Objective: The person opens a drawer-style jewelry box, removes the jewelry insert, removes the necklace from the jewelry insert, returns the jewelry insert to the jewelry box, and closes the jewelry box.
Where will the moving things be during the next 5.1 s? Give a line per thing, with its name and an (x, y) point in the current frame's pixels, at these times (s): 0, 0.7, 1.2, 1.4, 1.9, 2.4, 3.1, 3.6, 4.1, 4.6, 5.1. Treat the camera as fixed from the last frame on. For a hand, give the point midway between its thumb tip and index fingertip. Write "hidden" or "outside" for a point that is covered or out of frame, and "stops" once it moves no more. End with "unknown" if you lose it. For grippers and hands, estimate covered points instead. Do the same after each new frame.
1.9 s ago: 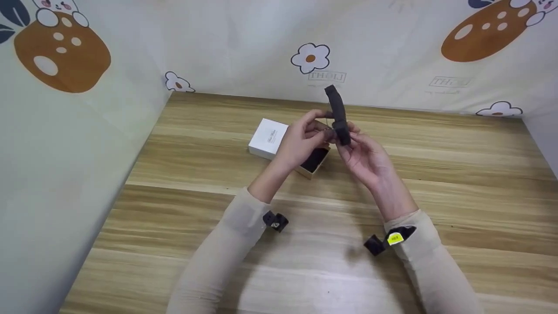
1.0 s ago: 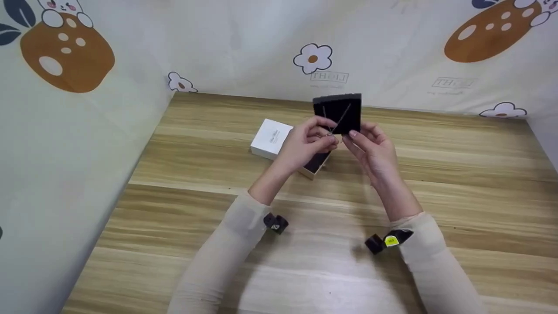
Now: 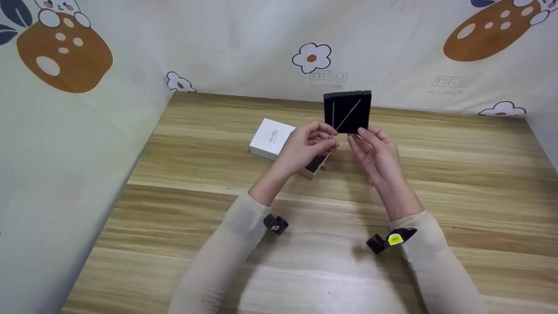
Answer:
black foam jewelry insert: (348, 112) (352, 110) (353, 110) (353, 109) (353, 108) (358, 105) (367, 104) (368, 111) (365, 115) stops
thin silver necklace: (339, 125) (339, 124) (336, 124) (335, 124) (334, 124) (335, 122) (341, 120) (326, 133) (316, 134) (309, 137) (309, 138)
left hand: (333, 141) (328, 142) (320, 144) (318, 144) (314, 144) (310, 147) (301, 151) (292, 157) (278, 156) (268, 156) (262, 156)
right hand: (358, 132) (360, 130) (361, 130) (361, 129) (360, 127) (365, 125) (374, 126) (381, 125) (384, 124) (388, 125) (391, 125)

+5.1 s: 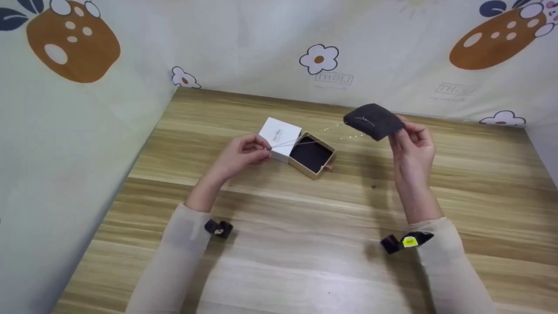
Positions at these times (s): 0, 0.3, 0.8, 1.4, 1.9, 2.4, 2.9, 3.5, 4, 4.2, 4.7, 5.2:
black foam jewelry insert: (373, 121) (373, 122) (377, 120) (403, 107) (406, 108) (398, 109) (389, 112) (382, 114) (373, 118) (364, 120) (342, 127) (326, 145)
thin silver necklace: (314, 138) (309, 139) (305, 139) (261, 169) (219, 145) (213, 146) (215, 156) (215, 160) stops
left hand: (266, 155) (263, 154) (259, 151) (245, 145) (207, 121) (199, 123) (201, 145) (203, 162) (203, 165) (203, 166) (212, 152) (246, 151)
right hand: (396, 129) (396, 129) (400, 130) (414, 130) (415, 131) (408, 132) (399, 134) (392, 135) (383, 138) (376, 139) (359, 140) (346, 142)

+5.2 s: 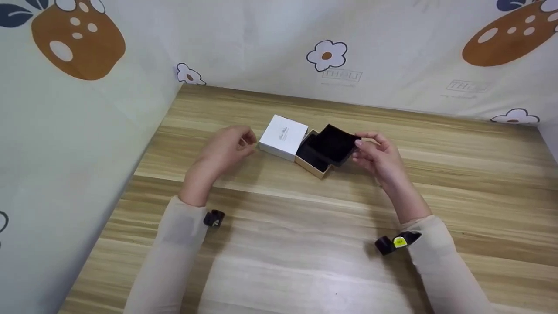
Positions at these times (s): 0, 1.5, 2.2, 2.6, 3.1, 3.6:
black foam jewelry insert: (333, 144) (315, 152) (312, 151) (312, 150) (316, 152) (317, 153)
left hand: (252, 149) (286, 151) (287, 151) (286, 150) (284, 150) (281, 142)
right hand: (354, 141) (319, 162) (303, 169) (308, 169) (315, 164) (318, 159)

